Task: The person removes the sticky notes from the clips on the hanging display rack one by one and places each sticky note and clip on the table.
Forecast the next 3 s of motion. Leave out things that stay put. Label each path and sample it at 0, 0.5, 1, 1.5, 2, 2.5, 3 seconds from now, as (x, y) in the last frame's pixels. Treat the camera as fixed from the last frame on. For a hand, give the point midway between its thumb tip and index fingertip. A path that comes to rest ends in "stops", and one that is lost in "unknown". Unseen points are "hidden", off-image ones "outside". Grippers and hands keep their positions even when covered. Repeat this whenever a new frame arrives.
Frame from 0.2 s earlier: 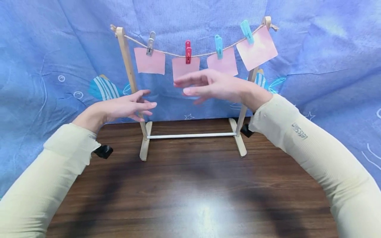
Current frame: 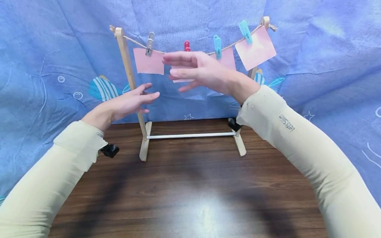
left hand: (154, 87) (158, 80) (157, 75) (157, 74) (156, 74) (154, 77) (151, 75)
right hand: (167, 64) (158, 48) (153, 41) (152, 36) (146, 30) (138, 34) (145, 39)

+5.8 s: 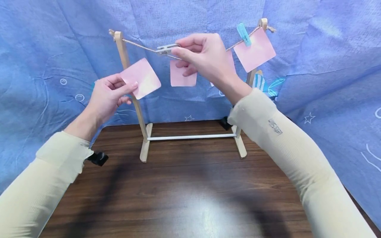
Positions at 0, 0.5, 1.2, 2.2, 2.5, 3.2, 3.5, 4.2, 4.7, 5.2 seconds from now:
pink sticky note: (141, 79) (155, 104) (157, 137) (156, 150) (157, 149) (158, 149) (157, 150) (160, 154) stops
gray clothespin: (168, 50) (203, 85) (230, 132) (229, 144) (229, 145) (228, 145) (227, 145) (228, 146) (228, 148) (228, 149)
left hand: (134, 83) (143, 104) (146, 137) (149, 146) stops
right hand: (173, 48) (208, 88) (237, 133) (233, 143) (233, 144) (232, 145) (232, 144) (233, 145) (232, 148) (234, 143)

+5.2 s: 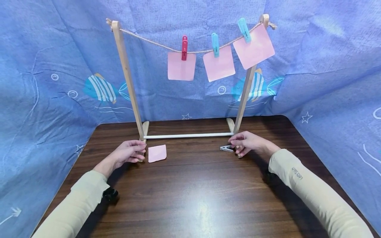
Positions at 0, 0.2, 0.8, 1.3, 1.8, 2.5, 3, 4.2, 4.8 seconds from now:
left hand: (144, 147) (145, 149) (154, 136) (162, 116) (167, 90) (169, 72) (173, 69) (171, 74) (172, 75)
right hand: (232, 143) (233, 140) (224, 126) (210, 116) (199, 94) (197, 61) (196, 51) (187, 45) (184, 44)

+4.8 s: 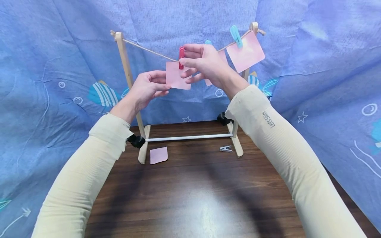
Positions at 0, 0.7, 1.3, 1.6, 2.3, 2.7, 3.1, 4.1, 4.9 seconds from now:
pink sticky note: (178, 75) (178, 78) (176, 78) (175, 78) (176, 79) (175, 78) (177, 77) (173, 128) (163, 163)
red clothespin: (182, 58) (182, 60) (183, 63) (184, 63) (184, 66) (184, 66) (187, 60) (217, 105) (225, 145)
left hand: (171, 79) (170, 79) (170, 78) (170, 79) (171, 81) (170, 79) (170, 79) (164, 127) (155, 159)
right hand: (181, 51) (177, 51) (181, 61) (182, 63) (185, 64) (186, 60) (191, 53) (223, 104) (228, 146)

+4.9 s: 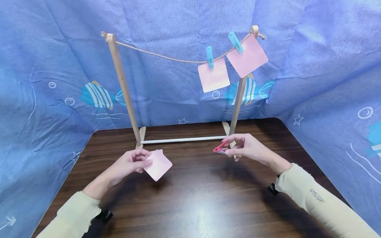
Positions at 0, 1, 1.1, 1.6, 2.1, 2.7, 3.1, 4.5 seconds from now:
pink sticky note: (158, 166) (149, 179) stops
red clothespin: (221, 147) (221, 161) (222, 161) (225, 163) (225, 167) stops
left hand: (150, 162) (145, 172) (145, 172) (143, 169) (143, 173) (144, 175) (146, 173) (179, 127)
right hand: (224, 149) (224, 163) (224, 162) (229, 165) (230, 165) (230, 162) (230, 161) (214, 108)

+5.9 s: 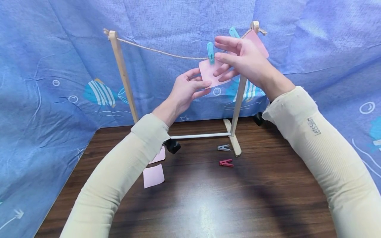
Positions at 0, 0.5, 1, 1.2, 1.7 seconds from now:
left hand: (209, 75) (208, 79) (207, 80) (206, 80) (202, 80)

